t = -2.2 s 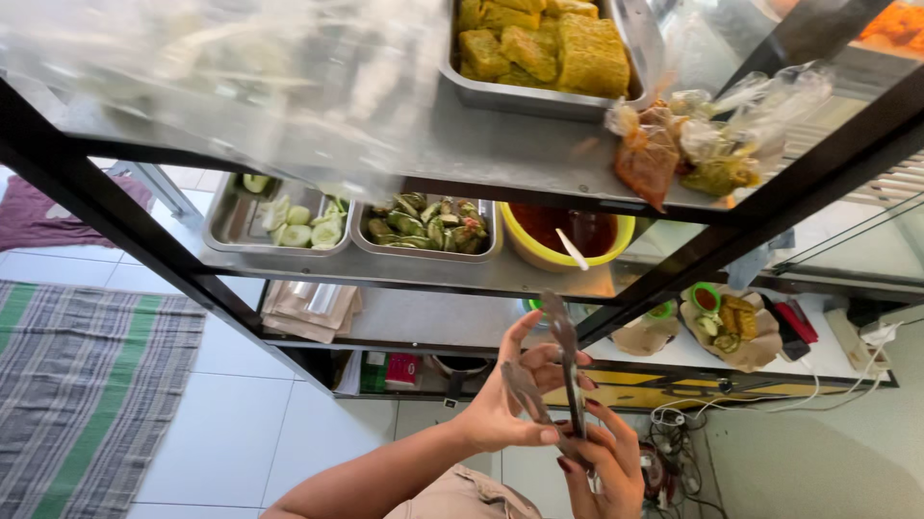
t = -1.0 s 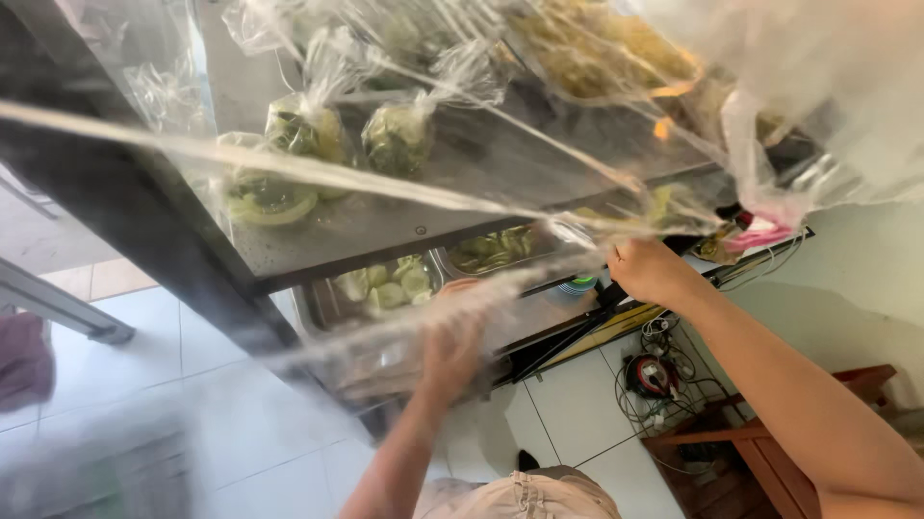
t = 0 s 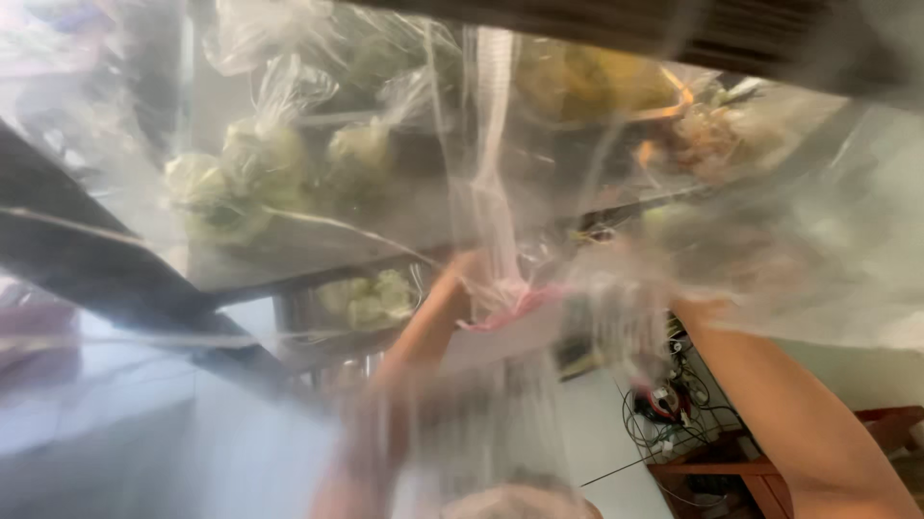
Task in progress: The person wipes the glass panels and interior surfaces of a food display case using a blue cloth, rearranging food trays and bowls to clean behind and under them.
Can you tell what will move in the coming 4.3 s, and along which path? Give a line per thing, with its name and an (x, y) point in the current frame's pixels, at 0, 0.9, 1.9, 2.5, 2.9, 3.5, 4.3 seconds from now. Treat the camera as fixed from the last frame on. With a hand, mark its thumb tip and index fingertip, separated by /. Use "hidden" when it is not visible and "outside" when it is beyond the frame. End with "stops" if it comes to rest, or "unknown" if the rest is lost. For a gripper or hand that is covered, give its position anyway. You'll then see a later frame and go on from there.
metal tongs: hidden hidden hidden (561, 237) hidden hidden (656, 243)
left hand: (495, 240)/(509, 249) (483, 218)/(512, 223) (500, 234)/(518, 222) (510, 227)/(522, 211) (500, 218)/(511, 200) (507, 201)/(519, 191) (399, 219)/(417, 205)
right hand: (595, 260)/(597, 270) (672, 303)/(670, 288) (607, 277)/(605, 283) (609, 250)/(599, 233) (598, 241)/(597, 224) (643, 263)/(653, 260) (670, 291)/(689, 292)

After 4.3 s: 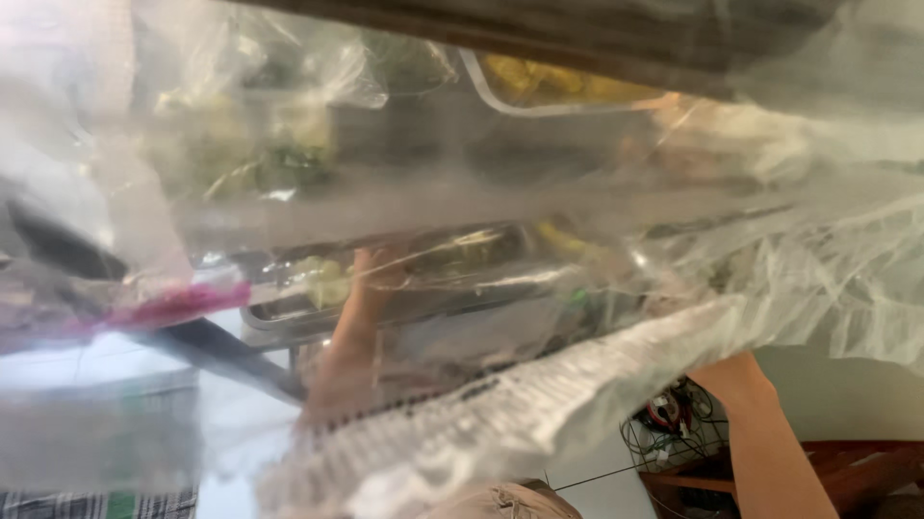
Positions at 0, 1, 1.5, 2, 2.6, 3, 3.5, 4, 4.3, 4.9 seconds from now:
metal tongs: (642, 270) (608, 284) (548, 269) (540, 267) (545, 274) (605, 275) (618, 315) (605, 326) (608, 337) (642, 364)
left hand: (390, 235)/(409, 222) (404, 238)/(404, 222) (469, 257)/(483, 244) (459, 269)/(482, 249) (465, 263)/(483, 248) (461, 261)/(467, 251) (467, 276)/(456, 244) (450, 263)/(450, 256) (424, 270)/(422, 266) (468, 346)/(457, 314)
right hand: (655, 317)/(674, 319) (637, 312)/(647, 265) (589, 294)/(581, 307) (569, 283)/(566, 293) (577, 273)/(560, 286) (634, 302)/(621, 277) (631, 331)/(667, 305) (637, 342)/(667, 292) (639, 355)/(663, 289) (636, 376)/(669, 327)

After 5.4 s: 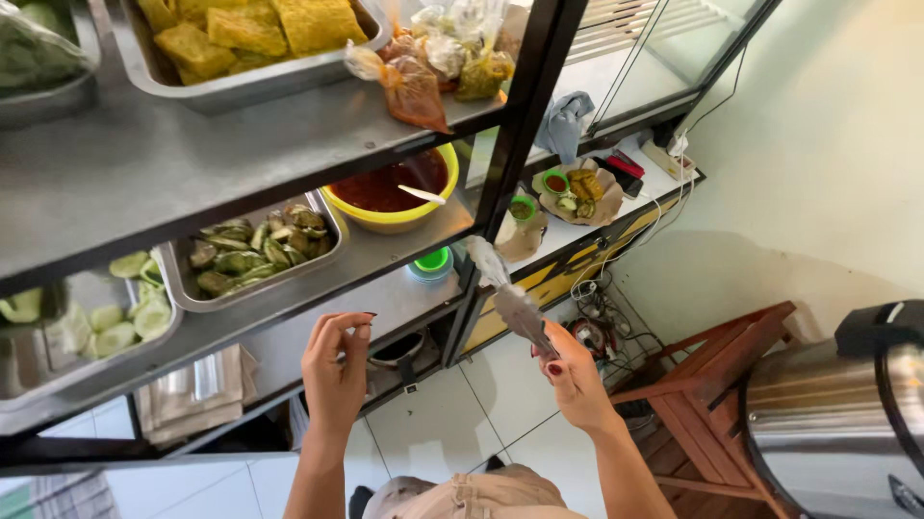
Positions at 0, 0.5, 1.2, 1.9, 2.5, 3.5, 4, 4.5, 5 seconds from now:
metal tongs: (514, 303) (668, 287) (899, 465) outside outside outside (913, 337) outside outside
left hand: (367, 320)/(368, 317) (545, 303)/(539, 289) (773, 390)/(775, 384) outside outside outside (805, 323)/(812, 350) (534, 280)/(557, 297) (524, 200)/(544, 212)
right hand: (554, 365)/(531, 323) (709, 318)/(661, 294) (844, 464)/(844, 446) outside outside outside outside/(885, 357) outside outside

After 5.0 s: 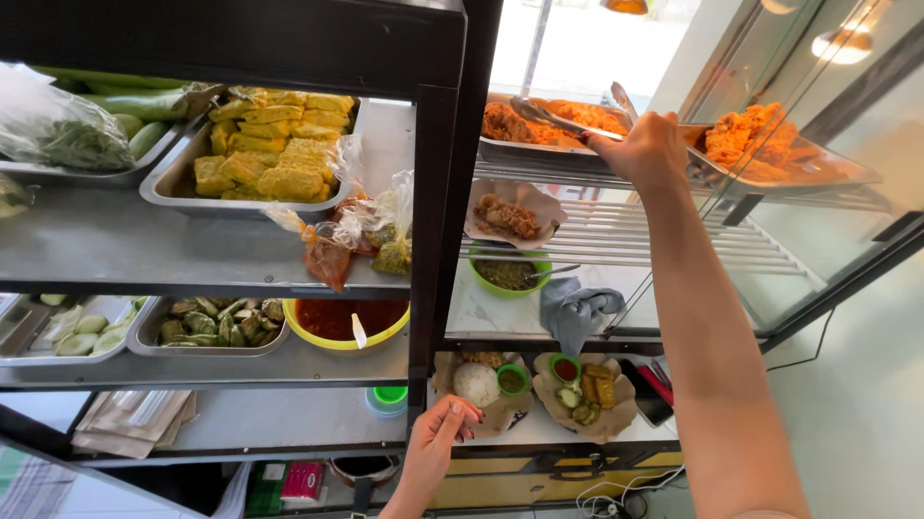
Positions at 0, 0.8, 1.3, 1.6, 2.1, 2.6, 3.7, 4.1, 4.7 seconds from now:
metal tongs: (589, 120) (626, 125) stops
blue cloth: (576, 311) (576, 311) (574, 306) (540, 310) (550, 356) (494, 487) (506, 419) (591, 419) (628, 428)
paper-lined plate with tofu and cucumber: (583, 394) (583, 394) (583, 394) (583, 394) (583, 394) (583, 394) (592, 354) (604, 364) (604, 364)
left hand: (458, 405)/(474, 424) (464, 416)/(476, 431) (455, 437)/(467, 451) (454, 438)/(467, 454) (473, 440)/(486, 429) (480, 448)/(496, 456) (503, 387)/(495, 392) (600, 396)/(592, 379) (529, 278)/(488, 292)
right hand: (586, 141)/(635, 124) (586, 280)/(592, 286) (556, 311)/(570, 310) (513, 318)/(524, 318) (551, 383)/(558, 352) (565, 470)/(552, 455) (601, 385)/(589, 383) (603, 413)/(576, 415) (643, 410)/(612, 409)

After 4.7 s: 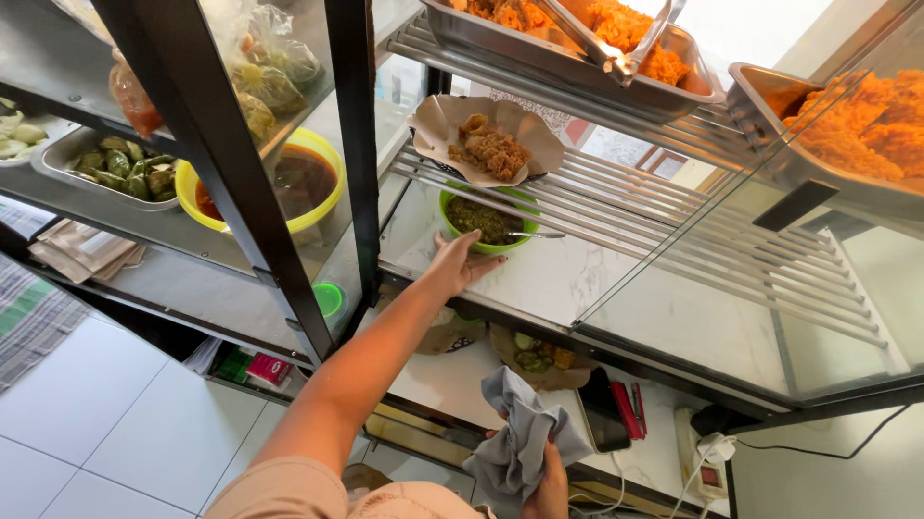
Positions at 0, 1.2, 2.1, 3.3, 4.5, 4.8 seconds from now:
blue cloth: (523, 435) (536, 307) (403, 216) (477, 222) (541, 272) (532, 283)
green bowl of green sambal with spoon: (488, 216) (394, 336) (373, 365) (386, 362) (423, 302) (438, 254)
left hand: (478, 234)/(439, 238) (352, 374)/(374, 357) (336, 408)/(350, 382) (353, 405)/(360, 375) (384, 343)/(406, 326) (412, 291)/(427, 282)
right hand: (543, 424)/(514, 409) (547, 287)/(542, 280) (412, 225)/(405, 208) (444, 209)/(456, 195) (511, 280)/(526, 268) (506, 290)/(519, 275)

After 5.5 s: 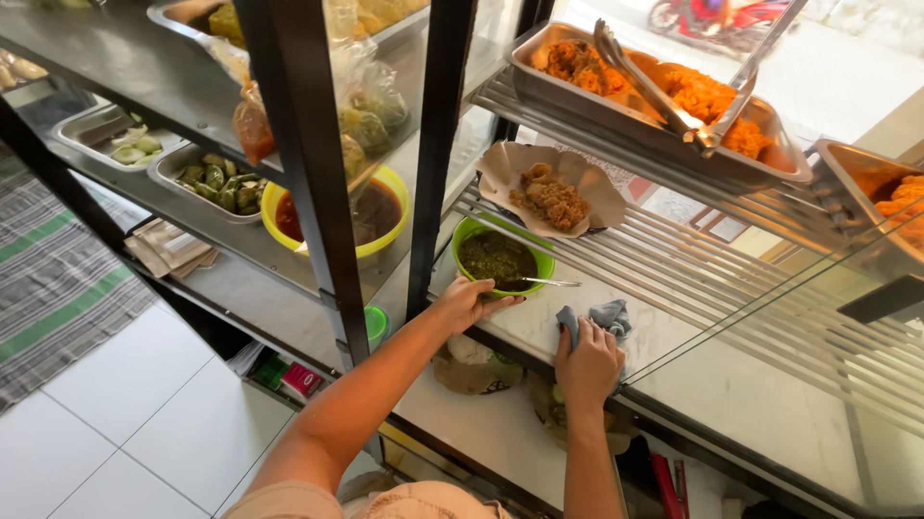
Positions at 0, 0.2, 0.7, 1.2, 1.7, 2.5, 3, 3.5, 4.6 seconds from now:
blue cloth: (596, 326) (598, 321) (595, 318) (479, 372) (494, 358) (475, 289) (515, 285) (592, 263) (577, 318)
green bowl of green sambal with spoon: (501, 257) (514, 241) (515, 231) stops
left hand: (491, 280)/(503, 277) (493, 273)/(493, 253) (475, 273)/(509, 280) (482, 380)/(480, 331) (407, 388)/(415, 369) (397, 388)/(405, 370) (439, 371)/(447, 358) (443, 364)/(453, 351) (483, 375)/(494, 365)
right hand: (566, 328)/(581, 318) (569, 324)/(584, 314) (572, 321)/(582, 320) (509, 342)/(491, 339) (534, 339)/(517, 335) (477, 299)/(475, 285) (527, 301)/(527, 291) (604, 277)/(608, 269) (573, 334)/(577, 336)

